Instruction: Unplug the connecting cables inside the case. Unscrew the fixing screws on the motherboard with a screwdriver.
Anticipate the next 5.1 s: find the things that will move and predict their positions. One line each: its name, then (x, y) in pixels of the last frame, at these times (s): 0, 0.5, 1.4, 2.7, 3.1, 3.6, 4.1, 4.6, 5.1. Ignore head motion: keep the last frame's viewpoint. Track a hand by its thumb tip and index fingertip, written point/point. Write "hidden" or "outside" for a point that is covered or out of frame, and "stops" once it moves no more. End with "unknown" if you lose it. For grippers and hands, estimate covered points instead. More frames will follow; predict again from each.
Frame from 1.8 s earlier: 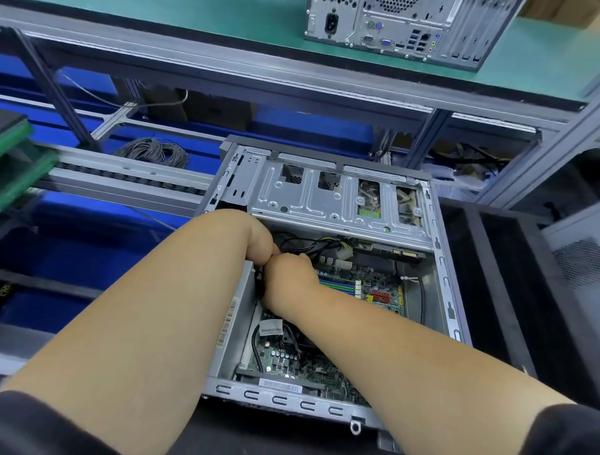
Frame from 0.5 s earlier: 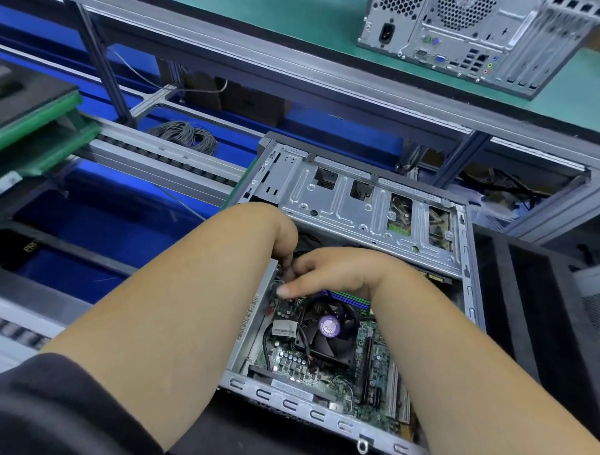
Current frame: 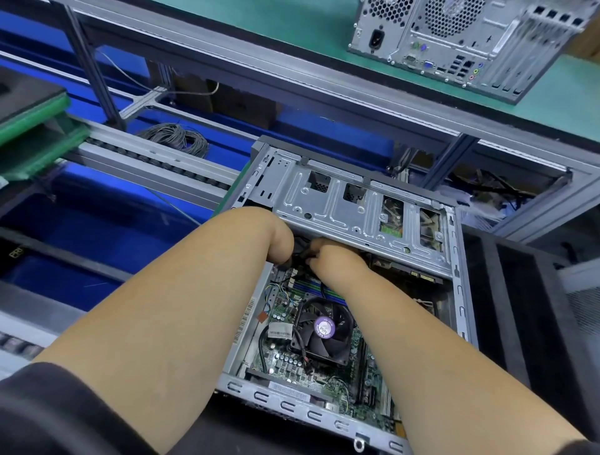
yellow and black screwdriver: hidden hidden hidden outside outside outside outside outside (553, 289)
black cable bundle with white connector: (300, 253) (300, 252) (299, 250) hidden (341, 266) stops
left hand: (266, 264)/(277, 260) (262, 258)/(270, 258) (266, 256)/(265, 263) (417, 282)/(428, 290) (534, 333)/(564, 351) (593, 379)/outside outside outside (405, 246)/(410, 251)
right hand: (308, 260)/(307, 256) (302, 257)/(303, 254) (310, 247)/(308, 251) (509, 287)/(491, 290) (572, 376)/(565, 383) (514, 411)/(532, 419) outside outside/(572, 305) (529, 260)/(518, 263)

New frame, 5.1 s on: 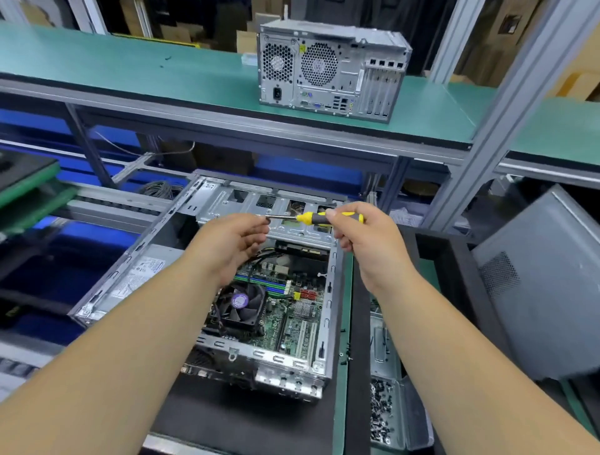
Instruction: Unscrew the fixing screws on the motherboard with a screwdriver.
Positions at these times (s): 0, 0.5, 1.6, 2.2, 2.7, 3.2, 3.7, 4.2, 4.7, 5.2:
yellow and black screwdriver: (314, 218) (305, 251) (279, 268) (280, 269) (282, 271) (277, 270) stops
left hand: (263, 218)/(266, 221) (284, 298)/(291, 294) (271, 278)/(271, 281) (275, 286)/(290, 289) (275, 287)/(294, 284) (276, 288)/(294, 286) (275, 286)/(292, 282) (274, 296)/(292, 277) stops
right hand: (329, 211)/(331, 217) (314, 238)/(324, 247) (283, 258)/(297, 263) (288, 264)/(295, 260) (292, 265)/(297, 263) (291, 260)/(296, 257) (292, 262)/(296, 259) (290, 254)/(304, 258) (290, 254)/(302, 255) (293, 261)/(298, 254)

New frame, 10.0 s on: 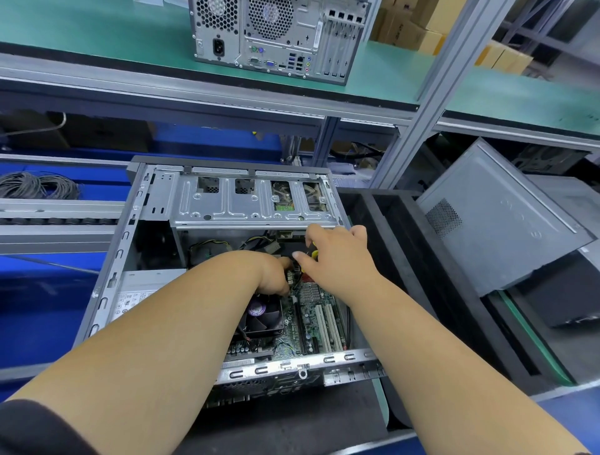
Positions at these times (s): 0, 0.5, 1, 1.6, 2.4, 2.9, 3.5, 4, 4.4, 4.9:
yellow and black screwdriver: (308, 261) (306, 263) (307, 262) (306, 263) (318, 255) (343, 239) (458, 208) (512, 237) (506, 241) (452, 219)
left hand: (285, 287)/(291, 256) (285, 287)/(289, 258) (282, 289)/(289, 258) (284, 289)/(289, 258) (291, 289)/(297, 266) (309, 269)/(305, 278) (369, 218)/(381, 205) (437, 267)/(429, 281) (433, 280)/(423, 279) (395, 238)/(391, 242)
right hand: (298, 249)/(312, 247) (303, 250)/(310, 243) (309, 249)/(313, 246) (307, 251)/(312, 247) (323, 240)/(325, 239) (353, 224)/(355, 223) (471, 199)/(474, 202) (524, 229)/(529, 233) (515, 229)/(520, 234) (461, 208)/(464, 212)

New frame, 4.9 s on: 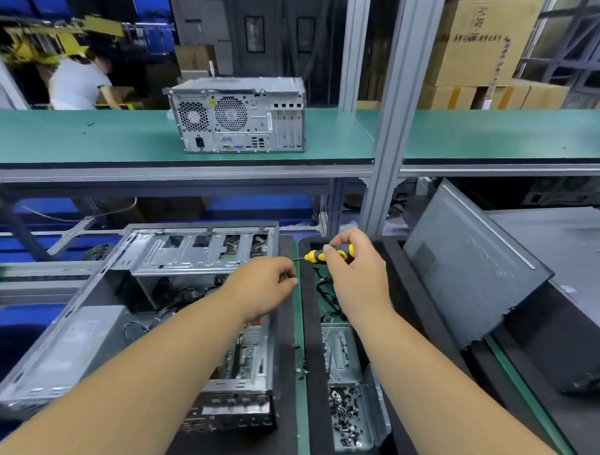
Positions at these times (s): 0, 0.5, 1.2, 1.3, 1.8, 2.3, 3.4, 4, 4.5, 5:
yellow and black screwdriver: (320, 256) (190, 278) (159, 301) (160, 301) (159, 303) (158, 304) (162, 303) (158, 304) (152, 305) (151, 298)
left hand: (295, 277)/(292, 281) (170, 288)/(171, 294) (145, 326)/(146, 327) (149, 325)/(151, 327) (152, 321)/(149, 324) (155, 322)/(153, 326) (165, 325)/(159, 329) (164, 323)/(160, 326) (160, 316)/(156, 320) (152, 316)/(146, 317)
right hand: (328, 246)/(329, 249) (194, 272)/(198, 270) (151, 299)/(158, 292) (153, 300)/(159, 293) (150, 301)/(156, 294) (149, 303)/(155, 296) (154, 301)/(159, 294) (155, 303)/(156, 294) (159, 303)/(147, 297) (138, 295)/(150, 283)

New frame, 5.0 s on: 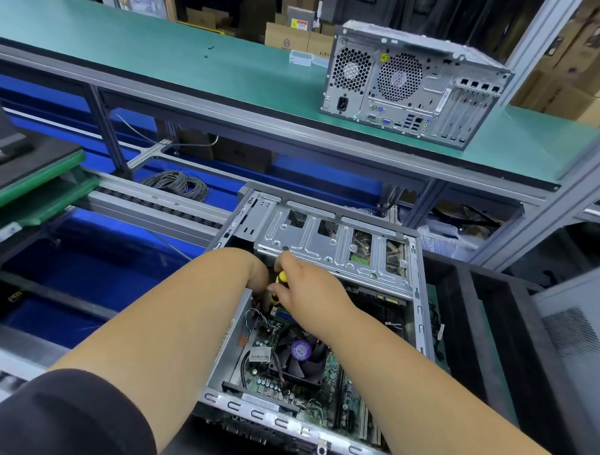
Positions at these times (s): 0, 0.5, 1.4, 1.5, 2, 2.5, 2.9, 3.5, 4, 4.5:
left hand: (256, 295)/(251, 295) (249, 288)/(244, 292) (255, 295)/(248, 297) (253, 294)/(248, 296) (256, 294)/(251, 295) (260, 296)/(252, 301) (258, 305)/(254, 301) (258, 293)/(251, 296) (262, 304)/(254, 309) (260, 301)/(253, 306)
right hand: (268, 282)/(279, 270) (262, 284)/(278, 280) (272, 290)/(277, 280) (266, 288)/(281, 283) (263, 289)/(283, 283) (273, 294)/(275, 280) (274, 294)/(275, 279) (267, 288)/(283, 284) (275, 291)/(277, 281) (272, 290)/(280, 279)

